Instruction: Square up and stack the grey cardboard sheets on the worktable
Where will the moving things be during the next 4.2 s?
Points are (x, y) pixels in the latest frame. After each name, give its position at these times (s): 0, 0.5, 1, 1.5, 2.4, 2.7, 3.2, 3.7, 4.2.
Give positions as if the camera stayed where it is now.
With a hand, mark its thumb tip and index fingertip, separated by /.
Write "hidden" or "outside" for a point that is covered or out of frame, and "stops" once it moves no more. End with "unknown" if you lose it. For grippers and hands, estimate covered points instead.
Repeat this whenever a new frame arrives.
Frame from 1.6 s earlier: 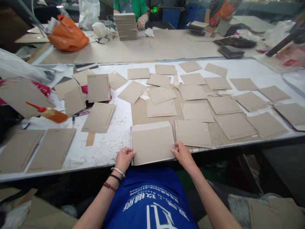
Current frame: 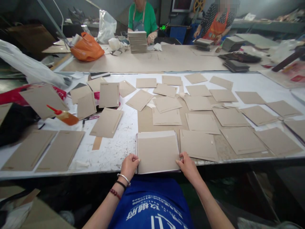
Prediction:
grey cardboard sheet: (158, 153) (158, 155) (158, 153) (159, 153) (157, 152) (159, 153) (134, 155) (107, 165) (104, 163)
left hand: (139, 160)/(138, 161) (140, 159)/(138, 162) (140, 159)/(140, 159) (150, 165)/(158, 158) (152, 164)/(145, 150) (149, 162)/(141, 149) (118, 161)/(121, 157) (93, 173)/(94, 172) (96, 170)/(91, 169)
right hand: (178, 161)/(179, 158) (179, 162)/(179, 158) (179, 162)/(179, 158) (177, 159)/(177, 156) (177, 149)/(177, 146) (176, 144)/(179, 144) (150, 145)/(154, 144) (126, 157)/(124, 156) (170, 163)/(171, 154)

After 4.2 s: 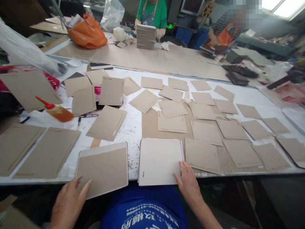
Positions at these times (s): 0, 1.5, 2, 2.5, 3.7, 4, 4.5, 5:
grey cardboard sheet: (202, 156) (211, 159) (205, 158) (196, 155) (162, 163) stops
right hand: (176, 175)/(178, 165) (235, 179)/(238, 178) unknown

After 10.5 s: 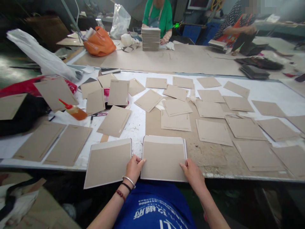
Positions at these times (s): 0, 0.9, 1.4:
left hand: (144, 159)/(140, 163) (157, 167)/(158, 156) (157, 168)/(159, 156)
right hand: (183, 164)/(185, 168) (182, 165)/(185, 166) (169, 155)/(173, 145)

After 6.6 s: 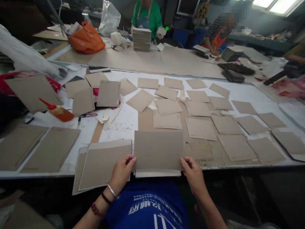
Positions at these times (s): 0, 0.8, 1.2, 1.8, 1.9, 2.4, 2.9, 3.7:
grey cardboard sheet: (158, 151) (158, 158) stops
left hand: (136, 158)/(136, 162) (140, 164)/(137, 168) stops
right hand: (182, 159)/(182, 163) (178, 164)/(179, 167) stops

